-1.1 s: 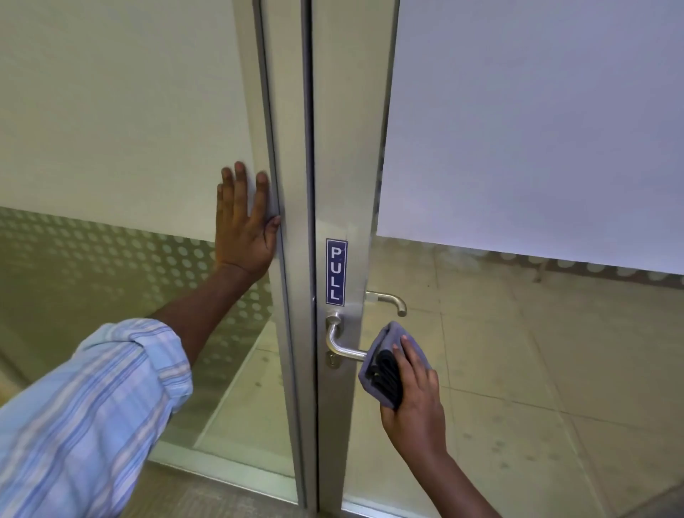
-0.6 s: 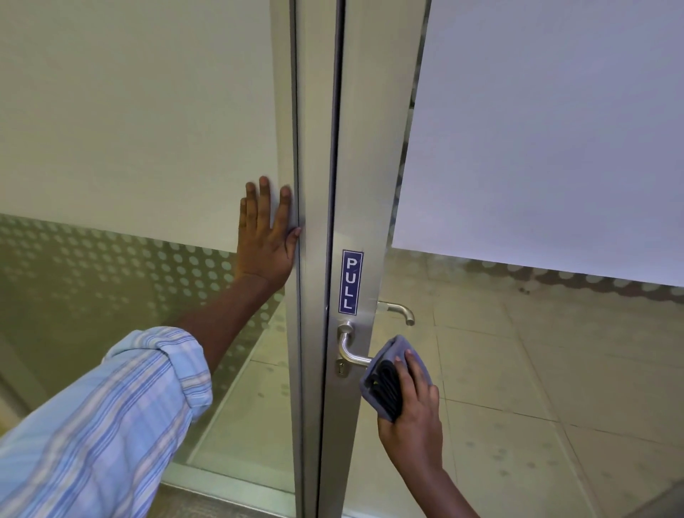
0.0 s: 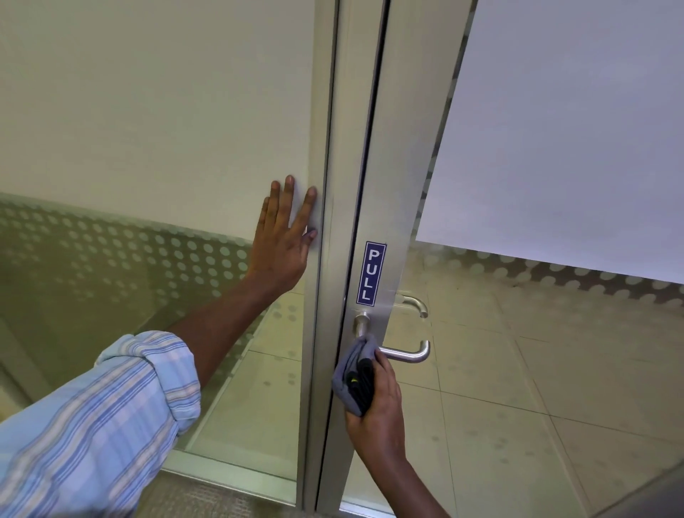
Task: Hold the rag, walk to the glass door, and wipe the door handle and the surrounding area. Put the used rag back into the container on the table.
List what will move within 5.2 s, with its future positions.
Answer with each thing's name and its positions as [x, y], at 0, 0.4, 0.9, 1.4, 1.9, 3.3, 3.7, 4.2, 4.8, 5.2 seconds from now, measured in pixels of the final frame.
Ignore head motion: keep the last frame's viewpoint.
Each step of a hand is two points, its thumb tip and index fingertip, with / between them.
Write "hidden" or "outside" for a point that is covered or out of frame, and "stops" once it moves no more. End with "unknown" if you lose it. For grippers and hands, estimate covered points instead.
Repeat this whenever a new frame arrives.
gray rag with black trim: [356, 376] [344, 369] [336, 362] [328, 364] [315, 376] outside outside hidden hidden hidden
left hand: [310, 228]/[307, 188] [312, 235]/[305, 193] [314, 289]/[297, 249] [314, 338]/[303, 304] [329, 402]/[323, 379] outside outside unknown
right hand: [350, 402]/[365, 356] [335, 387]/[347, 346] [324, 380]/[347, 340] [309, 381]/[338, 345] [299, 385]/[322, 364] outside/[366, 507] outside unknown

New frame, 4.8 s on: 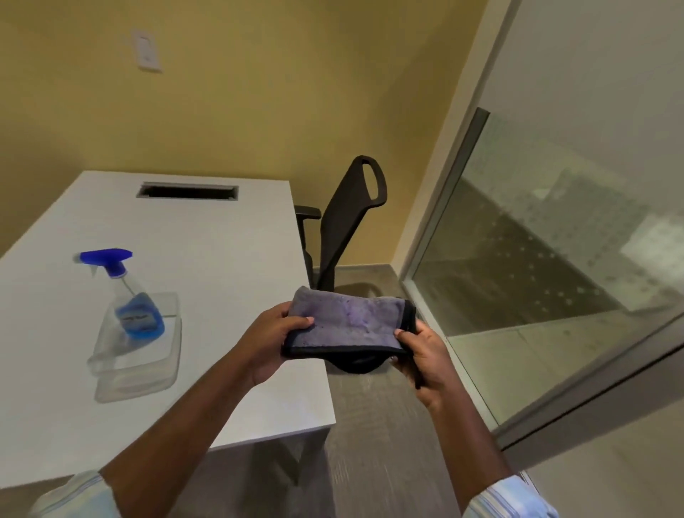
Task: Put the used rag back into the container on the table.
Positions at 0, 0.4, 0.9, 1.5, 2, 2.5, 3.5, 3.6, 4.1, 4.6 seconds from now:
gray rag with black trim: [349, 329] [302, 319] [248, 325] [158, 331] [132, 333] [132, 341] stops
left hand: [313, 317]/[318, 310] [265, 318]/[263, 304] [212, 332]/[202, 322] [117, 344]/[105, 335] [97, 336]/[93, 332] [110, 335]/[102, 333] [109, 335]/[93, 344] [110, 336]/[94, 346] [110, 325]/[96, 338] [110, 326]/[96, 338]
right hand: [394, 332]/[388, 317] [339, 321]/[333, 305] [286, 323]/[278, 310] [201, 328]/[192, 314] [167, 332]/[166, 319] [164, 328]/[163, 325] [160, 335]/[172, 319] [161, 334]/[173, 319] [166, 325]/[170, 318] [153, 333]/[171, 318]

